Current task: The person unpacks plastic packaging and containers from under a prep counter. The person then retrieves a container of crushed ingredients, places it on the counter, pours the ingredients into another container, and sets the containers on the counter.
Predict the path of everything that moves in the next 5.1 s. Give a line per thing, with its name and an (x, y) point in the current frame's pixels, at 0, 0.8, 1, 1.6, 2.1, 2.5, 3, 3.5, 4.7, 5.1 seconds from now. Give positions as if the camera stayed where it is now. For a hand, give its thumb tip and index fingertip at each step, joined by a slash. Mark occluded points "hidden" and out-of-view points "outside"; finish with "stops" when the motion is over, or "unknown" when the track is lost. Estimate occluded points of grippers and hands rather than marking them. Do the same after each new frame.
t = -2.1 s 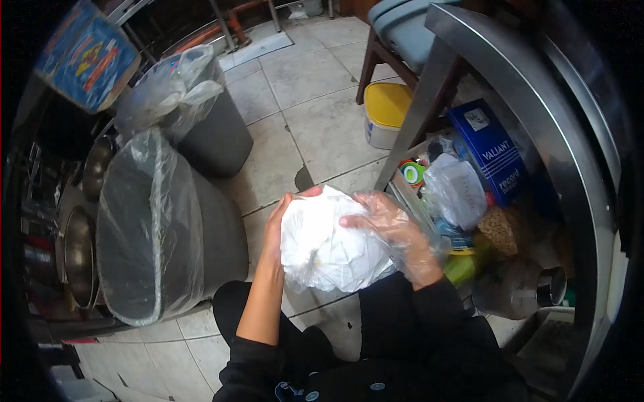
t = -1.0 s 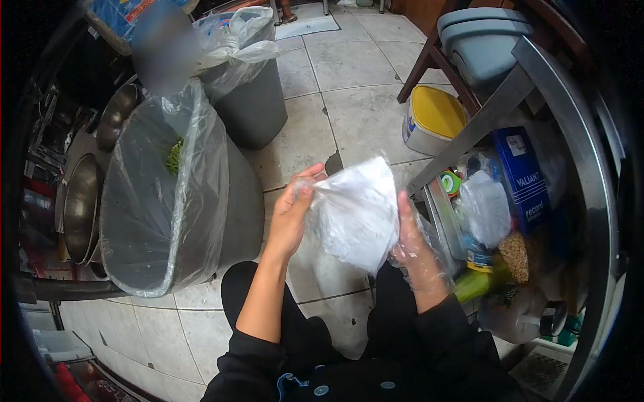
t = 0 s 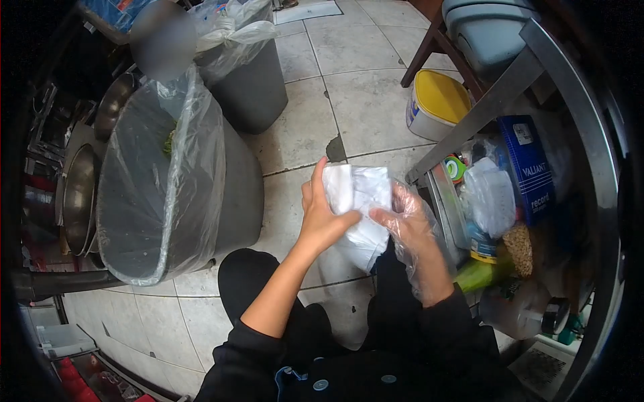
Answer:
loose bundle of white paper receipts: (357, 211) (373, 197) (376, 196) (373, 198) (370, 167) (318, 176) (343, 199) (342, 217) (353, 220) (357, 220)
clear plastic bag: (357, 213) (373, 201) (374, 200) (373, 198) (368, 165) (326, 173) (349, 199) (347, 217) (356, 220) (359, 217)
left hand: (357, 216)/(323, 160) (374, 249)/(354, 173) (371, 245)/(360, 171) (341, 233)/(370, 194) (332, 186)/(320, 162) (247, 180)/(299, 139) (292, 175)/(348, 165) (316, 179)/(361, 185) (349, 223)/(357, 200) (354, 204)/(362, 200)
right hand: (374, 206)/(373, 184) (389, 187)/(389, 178) (384, 199)/(384, 178) (379, 215)/(376, 198) (388, 218)/(386, 200) (339, 248)/(325, 240) (352, 235)/(350, 191) (353, 239)/(350, 197) (375, 216)/(378, 204) (375, 210)/(378, 192)

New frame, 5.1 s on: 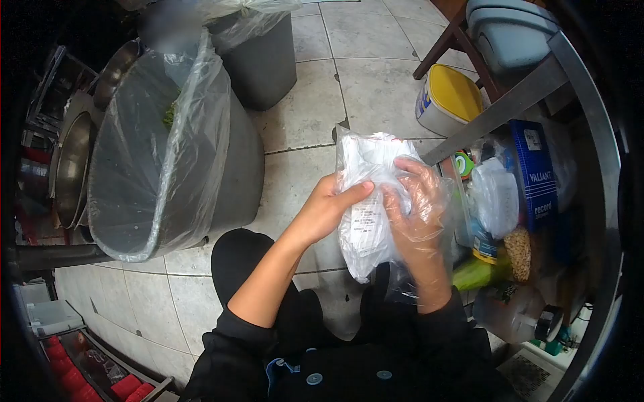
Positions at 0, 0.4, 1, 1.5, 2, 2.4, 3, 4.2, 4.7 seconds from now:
loose bundle of white paper receipts: (370, 203) (360, 211) (366, 218) (367, 215) (375, 217) (366, 196) (363, 172) (363, 170) (351, 179)
clear plastic bag: (372, 201) (363, 207) (368, 215) (370, 212) (377, 215) (368, 196) (363, 172) (363, 170) (351, 173)
left hand: (369, 186)/(376, 183) (353, 197)/(361, 147) (363, 180)/(372, 165) (365, 197)/(369, 164) (370, 179)/(373, 164) (350, 154)/(356, 152) (313, 150)/(328, 129) (346, 152)/(346, 149) (339, 158)/(338, 157)
right hand: (390, 194)/(397, 176) (375, 211)/(378, 203) (379, 198)/(385, 180) (382, 199)/(386, 176) (390, 193)/(393, 175) (379, 191)/(393, 162) (393, 184)/(387, 169) (361, 191)/(381, 143) (365, 168)/(366, 148)

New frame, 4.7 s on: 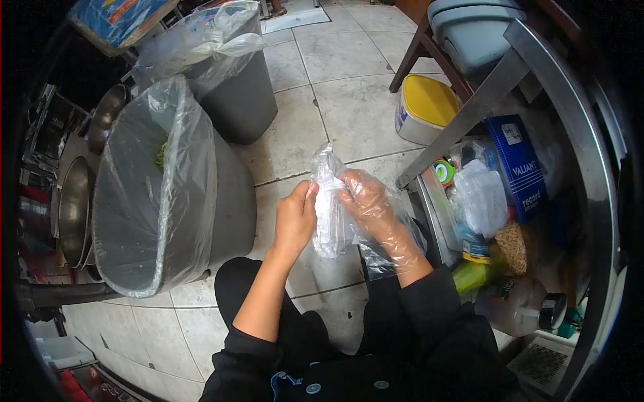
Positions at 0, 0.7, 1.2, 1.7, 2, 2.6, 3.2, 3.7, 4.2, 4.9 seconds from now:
loose bundle of white paper receipts: (329, 206) (337, 210) (330, 201) (335, 192) (326, 191) (332, 187) (315, 198) (302, 207) (308, 237) (204, 191)
clear plastic bag: (329, 201) (336, 208) (330, 201) (331, 201) (324, 193) (327, 187) (321, 184) (322, 198) (323, 213) (334, 214)
left hand: (315, 188)/(315, 187) (328, 206)/(316, 206) (309, 182)/(307, 165) (281, 179)/(302, 170) (272, 177)/(280, 166) (262, 186)/(268, 182) (317, 202)/(310, 187) (293, 206)/(288, 193) (314, 233)/(304, 231) (159, 229)/(144, 203)
right hand: (342, 194)/(340, 175) (333, 196)/(331, 196) (326, 203)/(339, 191) (359, 170)/(358, 157) (363, 165)/(367, 151) (367, 182)/(372, 150) (326, 203)/(345, 155) (381, 160)/(377, 162) (336, 206)/(333, 185) (370, 170)/(368, 171)

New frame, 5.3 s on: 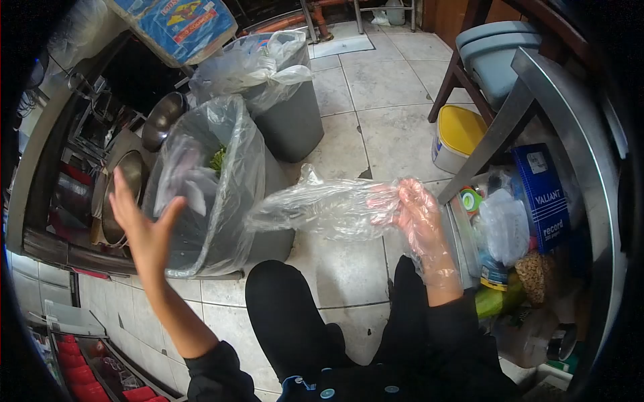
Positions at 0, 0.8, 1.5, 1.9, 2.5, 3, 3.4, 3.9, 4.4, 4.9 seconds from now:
clear plastic bag: (327, 207) (400, 120) hidden hidden hidden hidden hidden hidden hidden hidden
knotted clear bag of white papers: (502, 226) (502, 226) (502, 226) (506, 221) (401, 232) (351, 236) (358, 241) (362, 228) (363, 220) (359, 230)
left hand: (178, 198)/(122, 166) (372, 112)/(381, 103) (272, 68)/(246, 75) (296, 57)/(287, 55) (377, 213)/(418, 208) (331, 200)/(357, 201) (356, 227)/(345, 201) (362, 233)/(351, 192) (358, 228)/(358, 203) (349, 207)/(352, 195)
right hand: (403, 190)/(396, 184) (455, 205)/(454, 189) (502, 253)/(504, 246) (510, 231)/(512, 226) (412, 246)/(417, 234) (354, 244)/(352, 201) (357, 247)/(349, 201) (373, 218)/(371, 205) (363, 233)/(360, 223) (367, 224)/(367, 207)

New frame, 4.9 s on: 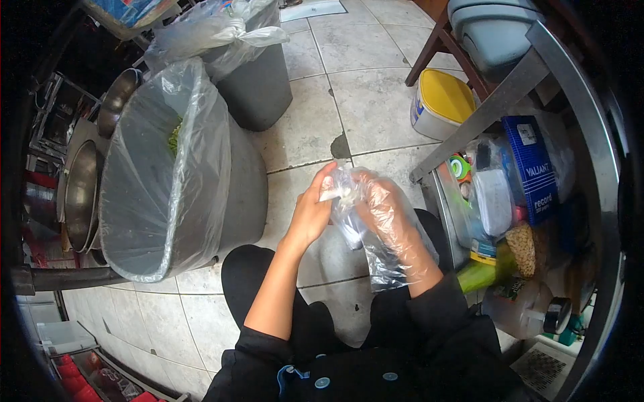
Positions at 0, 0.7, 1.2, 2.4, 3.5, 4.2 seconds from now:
knotted clear bag of white papers: (346, 204) (356, 177) (335, 184) (344, 190) (368, 177) (369, 200)
left hand: (334, 179)/(335, 164) (306, 188)/(310, 159) (305, 172)/(332, 168) (339, 222)/(331, 180) (339, 226)/(332, 172) (381, 233)/(369, 206)
right hand: (357, 197)/(355, 178) (396, 162)/(393, 155) (356, 197)/(349, 169) (351, 214)/(362, 163) (393, 189)/(388, 160) (383, 192)/(381, 168)

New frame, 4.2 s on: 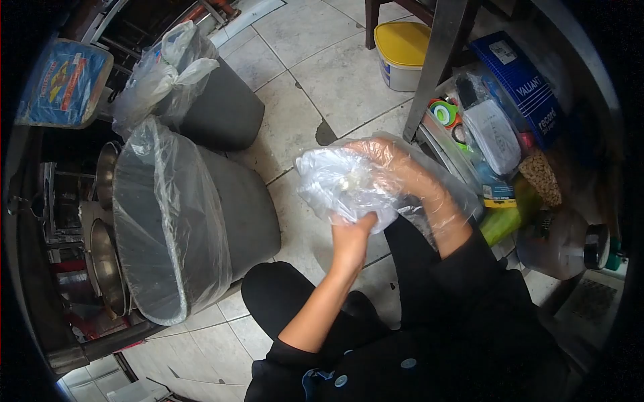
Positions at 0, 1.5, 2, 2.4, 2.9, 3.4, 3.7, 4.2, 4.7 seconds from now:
plastic-wrapped rectangular stack of white papers: (492, 137) (491, 137) (320, 163) (322, 166) (320, 176) (334, 174) (319, 172) (300, 196) (306, 206)
left hand: (372, 214)/(354, 189) (472, 108)/(448, 91) (335, 183)/(296, 141) (315, 174)/(311, 164) (317, 176)/(318, 182) (339, 177)/(327, 193) (308, 180)/(303, 170) (265, 171)/(273, 166) (250, 171)/(273, 170)
right hand: (356, 173)/(346, 148) (524, 146)/(518, 132) (333, 156)/(332, 139) (327, 162)/(332, 131) (329, 184)/(324, 132) (337, 169)/(338, 129) (341, 159)/(328, 137) (328, 202)/(307, 175) (322, 207)/(300, 182)

